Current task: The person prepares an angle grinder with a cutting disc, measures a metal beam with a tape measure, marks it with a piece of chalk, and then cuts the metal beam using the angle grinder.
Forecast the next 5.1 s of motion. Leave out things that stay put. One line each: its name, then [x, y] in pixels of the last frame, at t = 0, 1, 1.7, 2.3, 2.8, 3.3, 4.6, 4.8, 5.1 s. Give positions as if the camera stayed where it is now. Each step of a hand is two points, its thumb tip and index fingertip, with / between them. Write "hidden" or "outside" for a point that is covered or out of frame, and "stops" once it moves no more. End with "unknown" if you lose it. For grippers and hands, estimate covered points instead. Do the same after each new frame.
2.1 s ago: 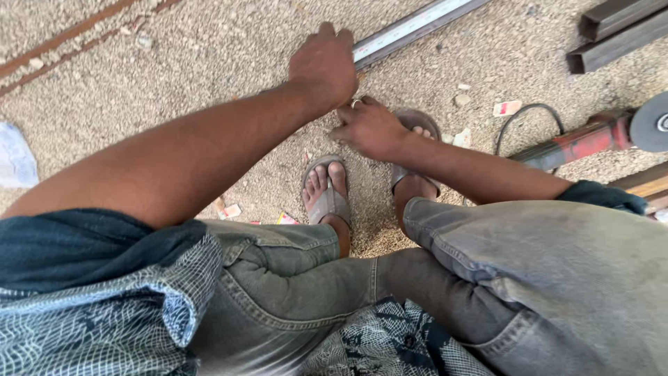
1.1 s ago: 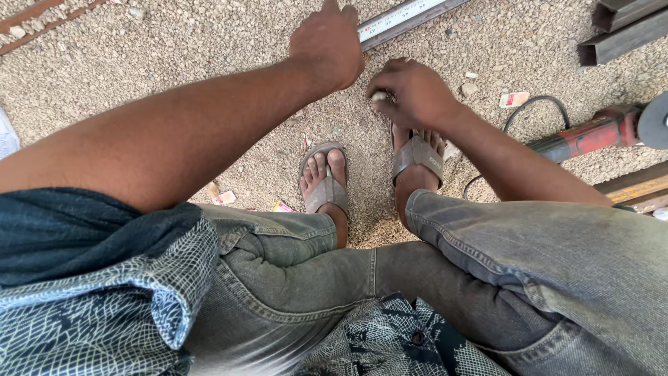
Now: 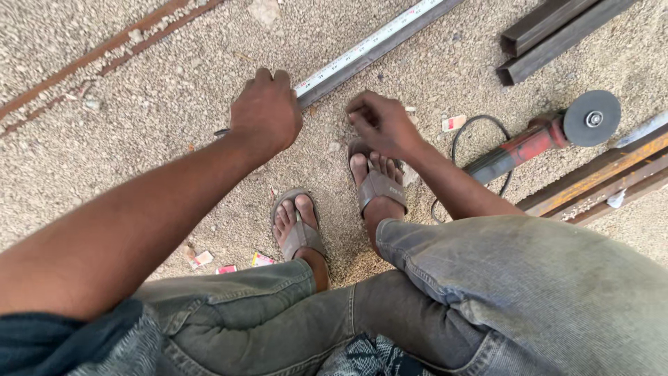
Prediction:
small piece of chalk: hidden [345, 75] [338, 78] [342, 76] [339, 75] hidden [368, 56] [368, 55] [382, 48]
right hand: [350, 120]/[349, 114] [349, 79]/[347, 70] [339, 85]/[345, 77] [342, 81]/[347, 77] [341, 83]/[345, 74] [355, 68]/[362, 64] [365, 60]/[371, 59] [369, 58]/[376, 57] [382, 52]/[388, 49]

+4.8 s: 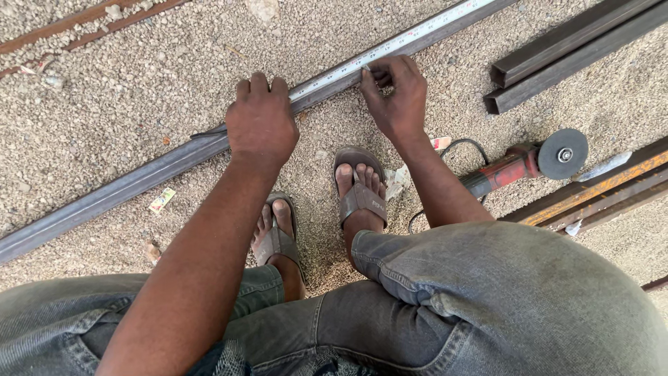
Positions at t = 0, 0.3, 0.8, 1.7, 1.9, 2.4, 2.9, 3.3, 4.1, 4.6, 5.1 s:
white tape measure: [305, 90] [304, 91] [304, 90] [303, 89] [309, 90] [307, 87] [305, 90] [304, 86] [299, 50] [282, 50] [266, 49]
small piece of chalk: [365, 67] [380, 62] [377, 59] [374, 60] [375, 60] [377, 59] [380, 59] hidden hidden hidden hidden
red angle grinder: [507, 170] [507, 170] [507, 170] [507, 170] [507, 170] [507, 170] [507, 170] [507, 170] [527, 164] [551, 159] [626, 98]
left hand: [282, 110]/[275, 98] [282, 108]/[275, 98] [279, 112]/[274, 97] [277, 109]/[272, 93] [290, 108]/[278, 93] [281, 108]/[273, 95] [280, 110]/[275, 97] [284, 104]/[276, 96] [294, 50]/[274, 58] [341, 77]/[306, 24] [427, 190]/[438, 132]
right hand: [367, 70]/[374, 70] [379, 65]/[386, 64] [377, 65]/[384, 59] [382, 76]/[382, 59] [382, 73]/[383, 58] [396, 109]/[391, 95] [384, 66]/[384, 54] [403, 125]/[402, 125] [483, 172]/[512, 185] [504, 170]/[511, 175] [481, 106]/[493, 94]

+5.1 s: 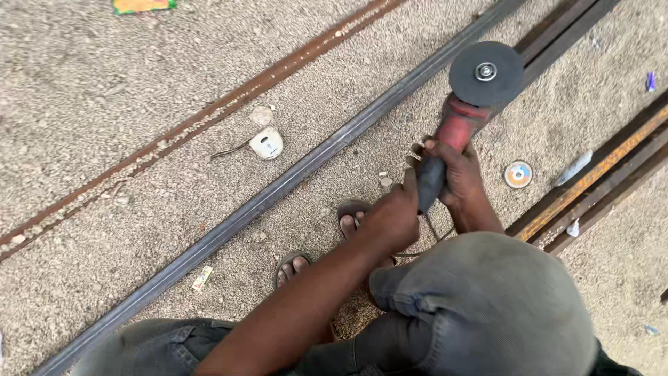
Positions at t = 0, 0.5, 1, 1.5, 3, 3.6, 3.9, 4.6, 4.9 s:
red angle grinder: [456, 129] [415, 162] [382, 179] [457, 142] [438, 106] [424, 106] [423, 96] [427, 115] [424, 115]
left hand: [410, 219]/[406, 173] [222, 192]/[191, 187] [193, 267]/[184, 257] [189, 243]/[169, 216] [311, 170]/[312, 169] stops
right hand: [428, 147]/[437, 136] [408, 169]/[422, 130] [407, 189]/[416, 154] [455, 170]/[466, 130] [446, 158]/[453, 116] [441, 152]/[451, 111] [437, 145]/[445, 108] [444, 160]/[455, 120] [443, 159]/[454, 120]

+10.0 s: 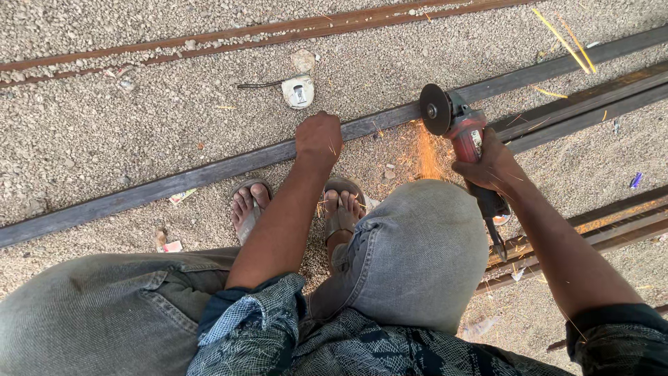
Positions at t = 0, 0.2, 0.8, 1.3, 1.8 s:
red angle grinder: [467, 141] [467, 139] [466, 134] [486, 148] [470, 162]
right hand: [455, 167]/[482, 139] [455, 165]/[478, 133] [454, 163]/[483, 131] [467, 171]/[490, 136] [459, 188]/[482, 158]

